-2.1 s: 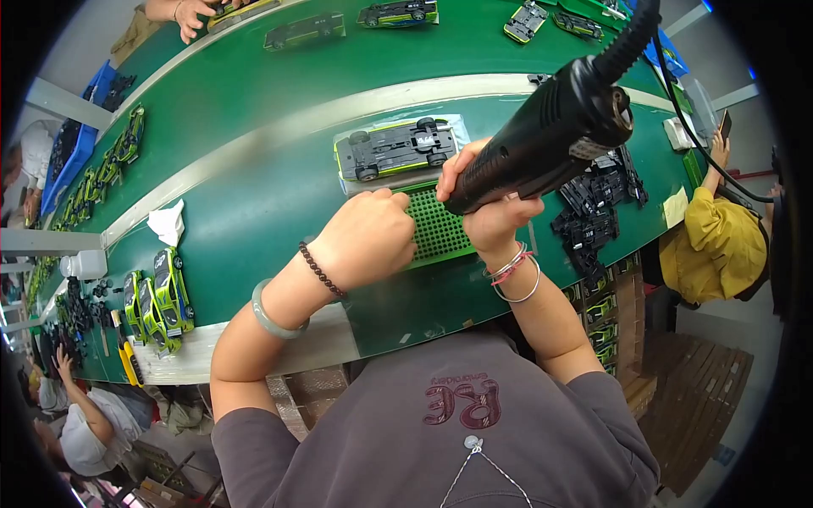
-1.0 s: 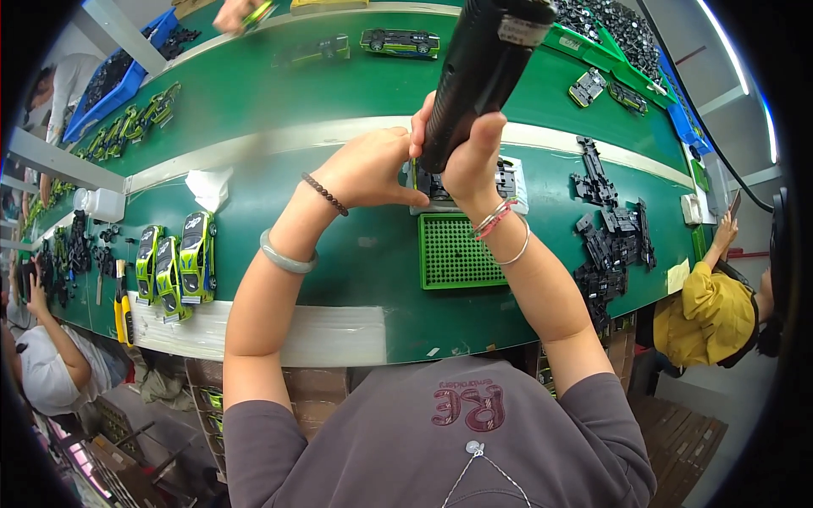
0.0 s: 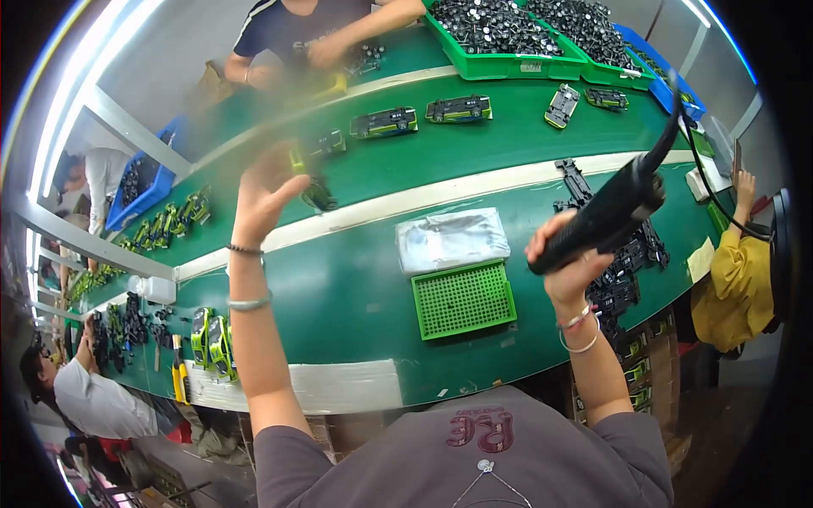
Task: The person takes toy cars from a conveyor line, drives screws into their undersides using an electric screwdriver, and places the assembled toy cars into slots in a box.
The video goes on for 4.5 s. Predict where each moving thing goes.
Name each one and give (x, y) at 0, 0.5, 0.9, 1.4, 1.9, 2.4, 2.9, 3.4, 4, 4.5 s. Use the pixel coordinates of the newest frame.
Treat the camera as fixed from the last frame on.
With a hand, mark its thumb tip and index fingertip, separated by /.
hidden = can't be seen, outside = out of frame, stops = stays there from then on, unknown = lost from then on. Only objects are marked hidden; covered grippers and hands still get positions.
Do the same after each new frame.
black electric screwdriver: (600, 216) (590, 233) (591, 236) (581, 224) (576, 219) (583, 234) (589, 243) (595, 234) (596, 238) (571, 244)
lime green toy car: (311, 180) (415, 160) (442, 151) (192, 340) (270, 447) hidden hidden hidden hidden hidden
lime green toy car: (384, 123) (384, 123) (384, 123) (384, 123) (384, 123) (384, 123) (411, 119) (441, 188) (456, 234) (456, 234)
left hand: (308, 179)/(297, 142) (424, 150)/(418, 134) (426, 168)/(437, 144) (202, 359)/(184, 342) (262, 434)/(260, 441) (159, 406)/(151, 409) (405, 134)/(404, 109) (429, 211)/(432, 180) (444, 257)/(450, 227) unknown
right hand: (620, 263)/(552, 230) (600, 275)/(550, 242) (598, 277)/(548, 243) (592, 253)/(549, 225) (592, 244)/(547, 218) (590, 271)/(546, 240) (595, 291)/(550, 252) (601, 281)/(549, 244) (631, 294)/(542, 247) (595, 295)/(510, 261)

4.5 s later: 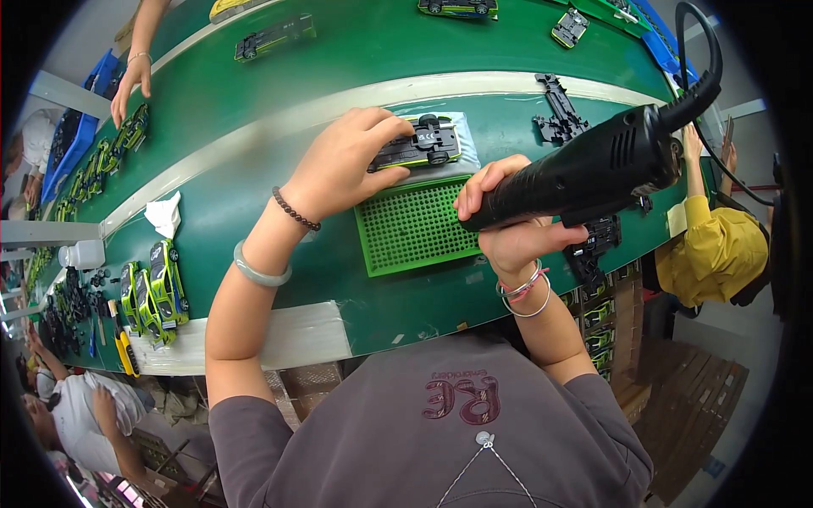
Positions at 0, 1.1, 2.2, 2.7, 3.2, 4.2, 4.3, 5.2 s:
black electric screwdriver: (574, 171) (573, 58) (568, 128) (545, 124) (534, 111) (365, 20) (361, 23) (334, 30)
right hand: (601, 242)/(488, 182) (615, 121)/(490, 71) (615, 207)/(486, 136) (580, 186)/(468, 138) (559, 181)/(453, 136) (405, 70)/(319, 91) (404, 71)/(319, 91) (366, 76)/(314, 101)

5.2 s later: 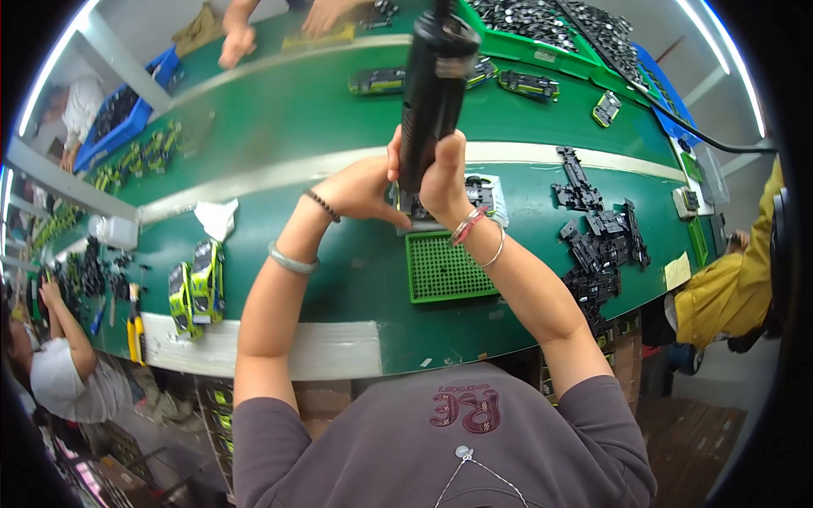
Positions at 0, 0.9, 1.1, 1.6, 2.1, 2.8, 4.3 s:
black electric screwdriver: (432, 99) (589, 221) (588, 226) (587, 203) (593, 201) (584, 213) (600, 223)
lime green toy car: (447, 197) (409, 115) (477, 108) (246, 171) (210, 389) hidden hidden
lime green toy car: (380, 81) (380, 81) (380, 81) (380, 81) (380, 81) (380, 81) (469, 197)
left hand: (406, 224)/(411, 181) (442, 107)/(437, 88) (488, 118)/(492, 102) (239, 196)/(237, 172) (211, 392)/(207, 396) (120, 290)/(112, 289) (457, 221)/(474, 195)
right hand: (458, 141)/(399, 149) (597, 256)/(543, 221) (594, 262)/(542, 223) (593, 235)/(555, 206) (606, 226)/(557, 196) (587, 251)/(545, 216) (599, 267)/(550, 223)

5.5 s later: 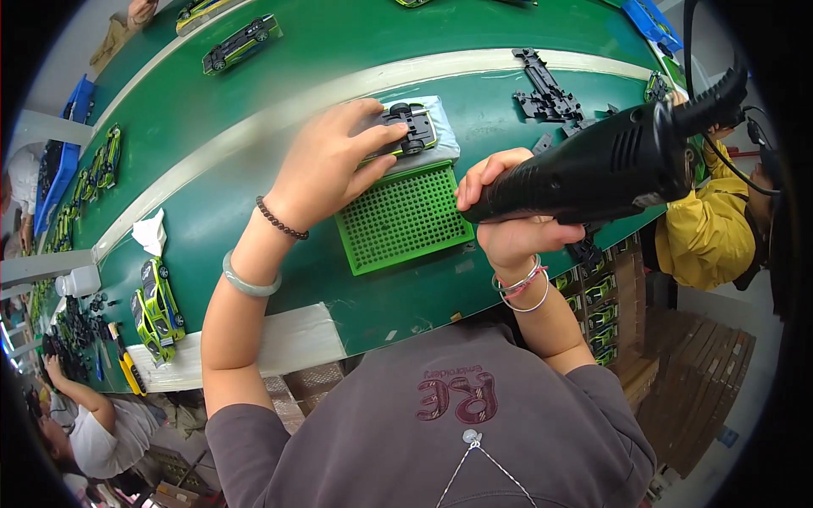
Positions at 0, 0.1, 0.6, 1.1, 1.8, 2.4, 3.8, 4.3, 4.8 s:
black electric screwdriver: (578, 168) (578, 163) (593, 47) (544, 22) (584, 70) (583, 79) (514, 22) (478, 25) (606, 102)
right hand: (598, 243)/(486, 170) (593, 245)/(480, 172) (651, 127)/(483, 47) (595, 82)/(454, 46) (663, 183)/(488, 56) (657, 193)/(471, 60) (571, 65)/(437, 52) (525, 31)/(423, 66) (670, 192)/(515, 101)

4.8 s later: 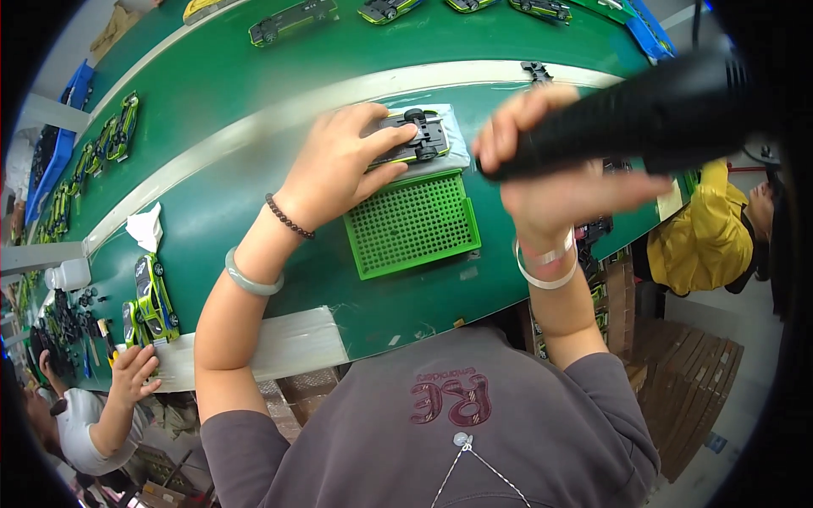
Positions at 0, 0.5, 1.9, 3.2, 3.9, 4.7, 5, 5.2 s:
black electric screwdriver: (616, 121) (591, 180) (466, 6) (616, 49) (574, 149) (580, 123) (580, 121) (592, 123)
lime green toy car: (406, 137) (406, 137) (406, 137) (345, 114) (327, 52) (249, 352) (249, 411) (254, 391)
left hand: (396, 164)/(412, 129) (394, 163)/(408, 128) (328, 182)/(331, 127) (304, 136)/(304, 82) (341, 44)/(339, 24) (144, 412)/(129, 417) (240, 403)/(240, 414) (242, 389)/(246, 399)
right hand: (669, 205)/(533, 115) (617, 254)/(515, 179) (572, 103)/(335, 70) (658, 151)/(482, 39) (594, 193)/(519, 154) (604, 155)/(532, 117) (604, 148)/(536, 110) (614, 159)/(541, 116)

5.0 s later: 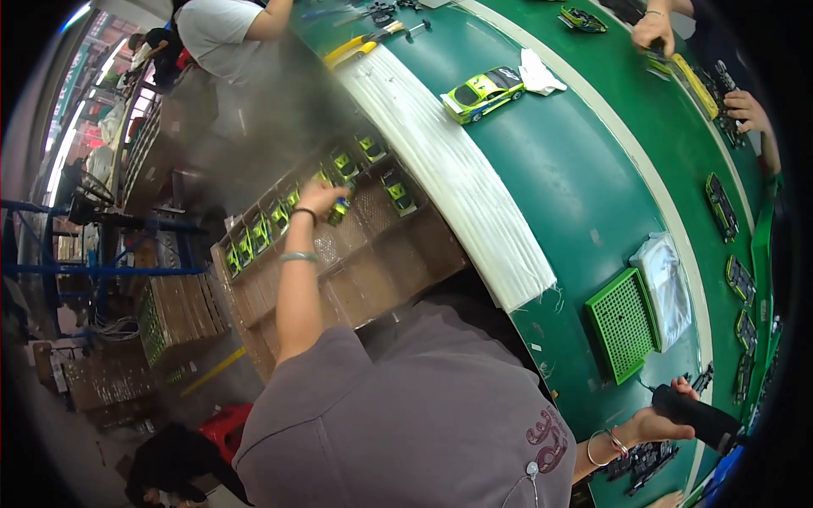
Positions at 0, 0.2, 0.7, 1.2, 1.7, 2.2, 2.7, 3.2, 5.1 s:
black electric screwdriver: (696, 418) (696, 426) (689, 427) (685, 420) (690, 421) (688, 435) (682, 438) (683, 432) (741, 348)
lime green toy car: (338, 203) (357, 204) hidden hidden hidden hidden hidden hidden hidden
lime green toy car: (741, 279) (741, 279) (741, 279) (737, 287) (678, 297) (672, 303) stops
left hand: (348, 192)/(333, 194) (358, 191)/(345, 196) (666, 158)/(664, 141) (723, 289)/(736, 278) (659, 280)/(683, 287) (651, 295)/(676, 306) stops
right hand: (688, 440)/(692, 386) (682, 450)/(690, 392) (673, 446)/(677, 396) (669, 441)/(670, 386) (673, 440)/(674, 387) (666, 458)/(676, 396) (643, 481)/(672, 388) (650, 469)/(670, 378) (740, 377)/(721, 314)

